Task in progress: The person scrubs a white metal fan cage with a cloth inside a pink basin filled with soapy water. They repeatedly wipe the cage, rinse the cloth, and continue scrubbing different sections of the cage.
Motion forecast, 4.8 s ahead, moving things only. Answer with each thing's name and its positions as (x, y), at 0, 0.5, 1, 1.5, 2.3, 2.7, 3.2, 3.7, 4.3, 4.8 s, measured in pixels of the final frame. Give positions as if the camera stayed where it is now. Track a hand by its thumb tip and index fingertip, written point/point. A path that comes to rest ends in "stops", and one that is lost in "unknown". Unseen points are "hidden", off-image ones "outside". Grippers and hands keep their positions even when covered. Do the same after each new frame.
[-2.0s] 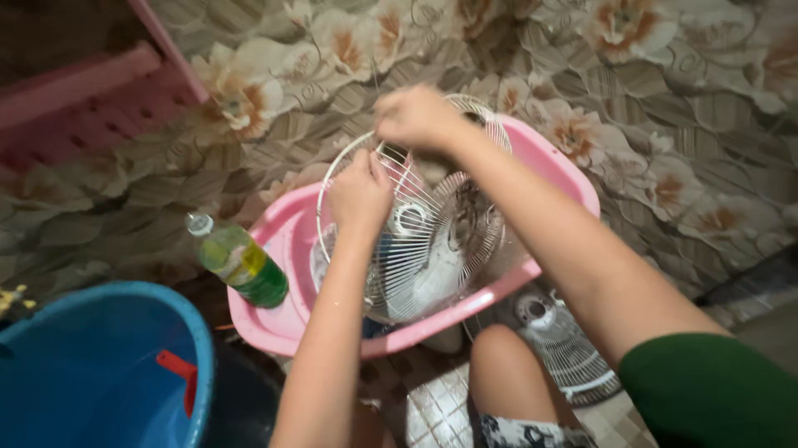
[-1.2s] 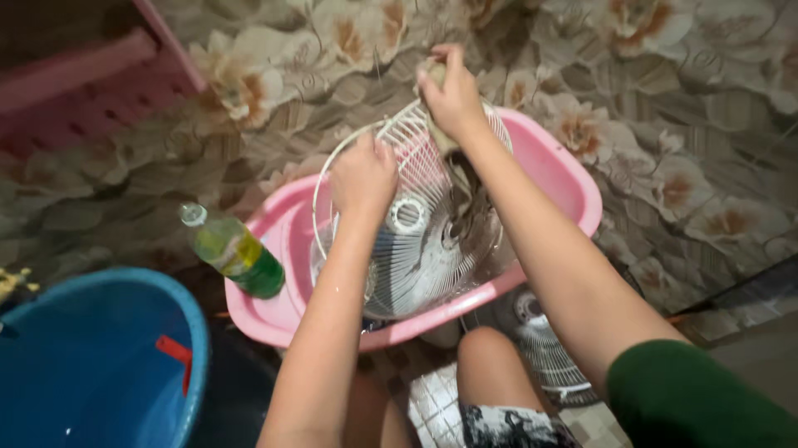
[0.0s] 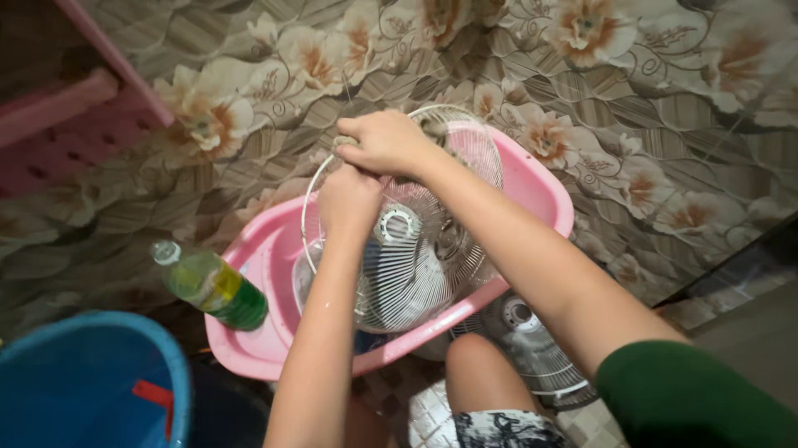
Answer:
white wire fan cage: (430, 221) (399, 229) (404, 232) (399, 222) (393, 235) (403, 226) (398, 222) (397, 234) (393, 229) (401, 221)
olive-beige cloth: (430, 139) (416, 212) (409, 158) (440, 152) (388, 142) (425, 138) (404, 127) (377, 114) (412, 107) (331, 117)
left hand: (372, 169)/(364, 174) (329, 185)/(325, 195) (323, 205)/(322, 198) (347, 169)/(345, 177) (321, 170)/(318, 178) (339, 170)/(337, 181) (331, 168)/(328, 176) (318, 156)/(317, 165) stops
right hand: (352, 138)/(358, 121) (402, 203)/(403, 177) (370, 111)/(384, 88) (452, 93)/(472, 80) (368, 137)/(375, 115) (437, 128)/(439, 103) (470, 228)/(475, 230) (360, 127)/(365, 99) (391, 103)/(405, 95) (320, 130)/(333, 107)

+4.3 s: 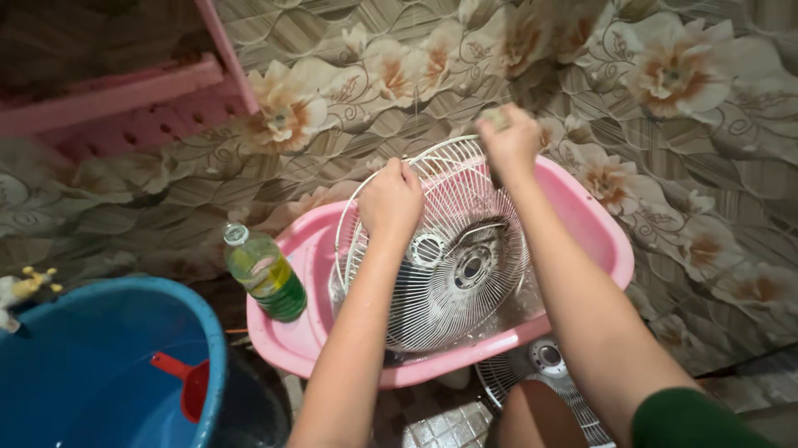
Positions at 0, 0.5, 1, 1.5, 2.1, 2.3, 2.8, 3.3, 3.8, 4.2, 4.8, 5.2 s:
white wire fan cage: (455, 246) (462, 239) (452, 231) (457, 224) (469, 248) (458, 252) (448, 239) (430, 246) (424, 241) (429, 249) stops
olive-beige cloth: (496, 131) (421, 130) (441, 158) (403, 171) (453, 159) (387, 200) (372, 216) (409, 191) (399, 226) (460, 275) (435, 286) (432, 289)
green dish soap bottle: (267, 275) (267, 275) (267, 275) (267, 275) (267, 275) (267, 275) (267, 275) (267, 275) (267, 275) (275, 267) (344, 264) (343, 240)
left hand: (406, 166)/(400, 178) (405, 169)/(398, 174) (388, 208)/(384, 212) (418, 236)/(367, 198) (438, 260)/(385, 211) (434, 256)/(384, 218) (361, 253)/(358, 239) (391, 291)/(341, 277) (381, 298)/(335, 281) (304, 267)/(236, 273) (361, 267)/(381, 251) (377, 257)/(398, 248)
right hand: (478, 124)/(491, 118) (409, 141)/(424, 121) (427, 175)/(447, 153) (402, 194)/(409, 164) (420, 171)/(401, 151) (390, 214)/(400, 190) (385, 225)/(375, 204) (407, 206)/(413, 190) (401, 223)/(410, 210) (486, 243)/(459, 238) (457, 256)/(431, 252) (450, 258)/(425, 252)

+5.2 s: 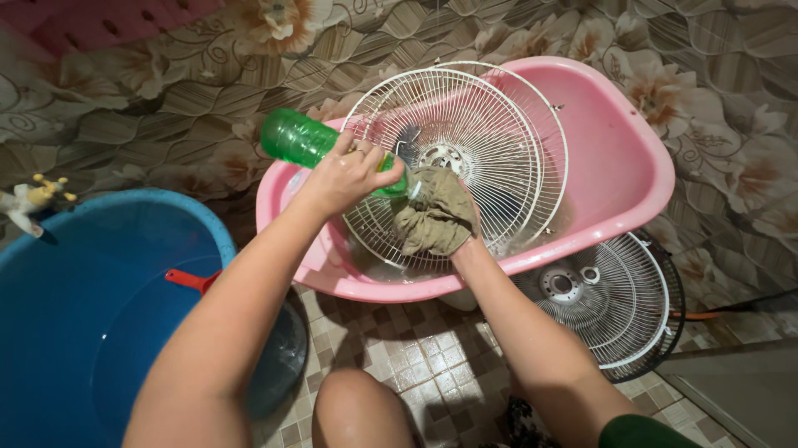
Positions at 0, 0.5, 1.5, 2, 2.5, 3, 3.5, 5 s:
white wire fan cage: (441, 169) (441, 169) (441, 169) (441, 169) (441, 169) (426, 172) (450, 156) (492, 158)
olive-beige cloth: (436, 212) (442, 210) (434, 183) (451, 190) (446, 180) (502, 161) (392, 90) (423, 88)
green dish soap bottle: (334, 152) (363, 182) (244, 195) (258, 174) (257, 184) stops
left hand: (372, 173)/(396, 163) (359, 180)/(384, 157) (257, 183)/(180, 176) (278, 176)/(209, 148) (274, 199)/(245, 209) (329, 171)/(324, 188) (348, 151)/(357, 159) (398, 127)/(405, 130)
right hand: (459, 178)/(431, 171) (455, 170)/(428, 165) (431, 169)/(428, 171) (451, 163)/(445, 171) (437, 159)/(435, 163) (506, 122)/(494, 132) (340, 90)/(350, 54) (428, 92)/(412, 67)

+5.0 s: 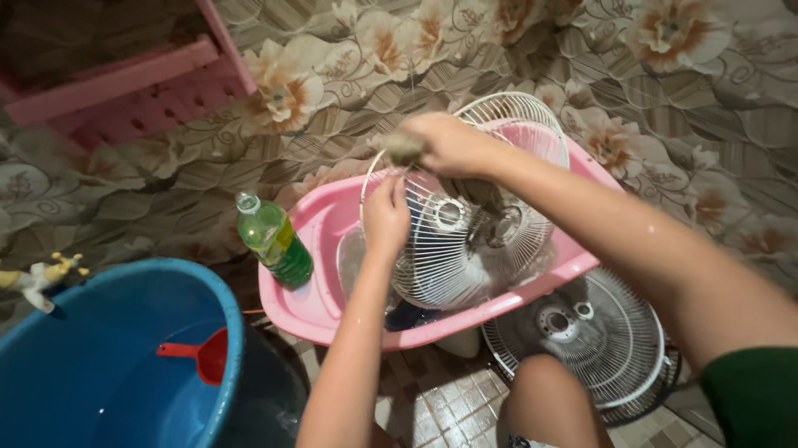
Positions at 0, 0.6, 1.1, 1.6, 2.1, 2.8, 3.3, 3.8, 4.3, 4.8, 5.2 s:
white wire fan cage: (480, 205) (480, 201) (473, 205) (473, 203) (477, 205) (478, 202) (469, 205) (486, 196) (477, 200) (459, 207) (464, 221)
olive-beige cloth: (418, 152) (464, 184) (457, 136) (467, 178) (470, 199) (478, 136) (489, 176) (454, 166) (479, 194) (482, 189) (497, 142)
left hand: (399, 184)/(403, 187) (404, 189)/(404, 179) (406, 187)/(404, 177) (408, 188)/(406, 174) (404, 191)/(403, 175) (405, 198)/(403, 204) (401, 200)/(406, 208) (404, 200)/(407, 201) (410, 181)/(410, 175) (387, 196)/(391, 200) (373, 214)/(376, 223)
right hand: (423, 155)/(408, 137) (444, 175)/(418, 155) (432, 170)/(421, 161) (437, 163)/(419, 153) (440, 168)/(427, 156) (436, 120)/(449, 112) (423, 156)/(420, 150) (436, 169)/(428, 147) (435, 165)/(435, 150) (449, 122)/(452, 114) (442, 96)/(442, 82)

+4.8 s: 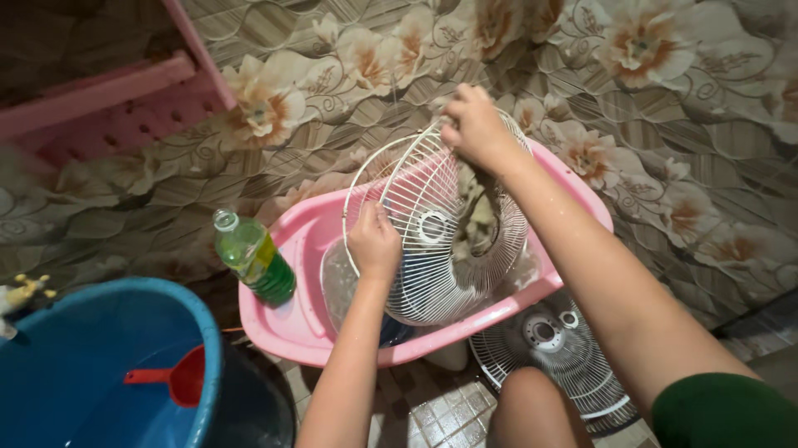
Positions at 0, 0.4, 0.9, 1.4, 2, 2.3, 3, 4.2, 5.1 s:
white wire fan cage: (451, 218) (456, 232) (471, 238) (449, 239) (447, 223) (461, 222) (456, 217) (412, 213) (405, 220)
olive-beige cloth: (474, 199) (489, 154) (498, 177) (509, 188) (469, 207) (459, 158) (450, 171) hidden (390, 184)
left hand: (379, 206)/(383, 210) (365, 224)/(368, 233) (396, 191)/(396, 202) (356, 207)/(358, 207) (368, 188)/(367, 205) (382, 184)/(377, 202) (381, 180)/(378, 196) (321, 252)/(324, 261) (327, 245)/(336, 247)
right hand: (442, 133)/(445, 125) (435, 107)/(434, 94) (446, 133)/(456, 112) (509, 97)/(516, 92) (446, 220)/(446, 198) (419, 179)/(418, 153) (400, 187)/(405, 151) (513, 254)/(522, 247) (342, 219)/(322, 187)

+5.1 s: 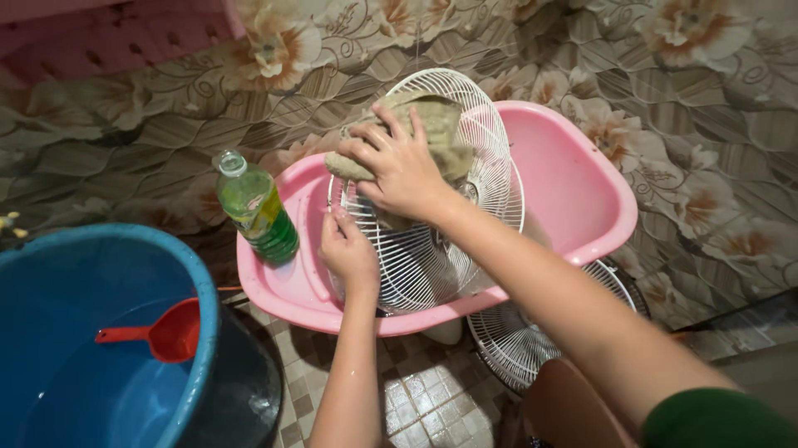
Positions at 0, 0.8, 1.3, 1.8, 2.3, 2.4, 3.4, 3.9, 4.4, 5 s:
white wire fan cage: (426, 189) (435, 193) (427, 192) (424, 193) (439, 188) (442, 189) (442, 188) (447, 193) (455, 190) (437, 193)
olive-beige cloth: (418, 147) (413, 148) (441, 224) (456, 254) (488, 195) (458, 159) (375, 222) (431, 206) (416, 142) (449, 213)
left hand: (341, 210)/(349, 213) (383, 209)/(356, 196) (394, 221)/(336, 192) (386, 223)/(333, 196) (400, 215)/(355, 198) (407, 222)/(363, 204) (403, 224)/(363, 191) (409, 224)/(380, 208) (420, 225)/(390, 210) (402, 224)/(373, 206)
right hand: (361, 182)/(342, 144) (404, 188)/(405, 150) (445, 230)/(447, 201) (459, 263)/(464, 237) (480, 193)/(497, 167) (455, 183)/(457, 148) (382, 212)/(361, 197) (389, 168)/(377, 164) (411, 152)/(395, 116) (431, 220)/(451, 188)

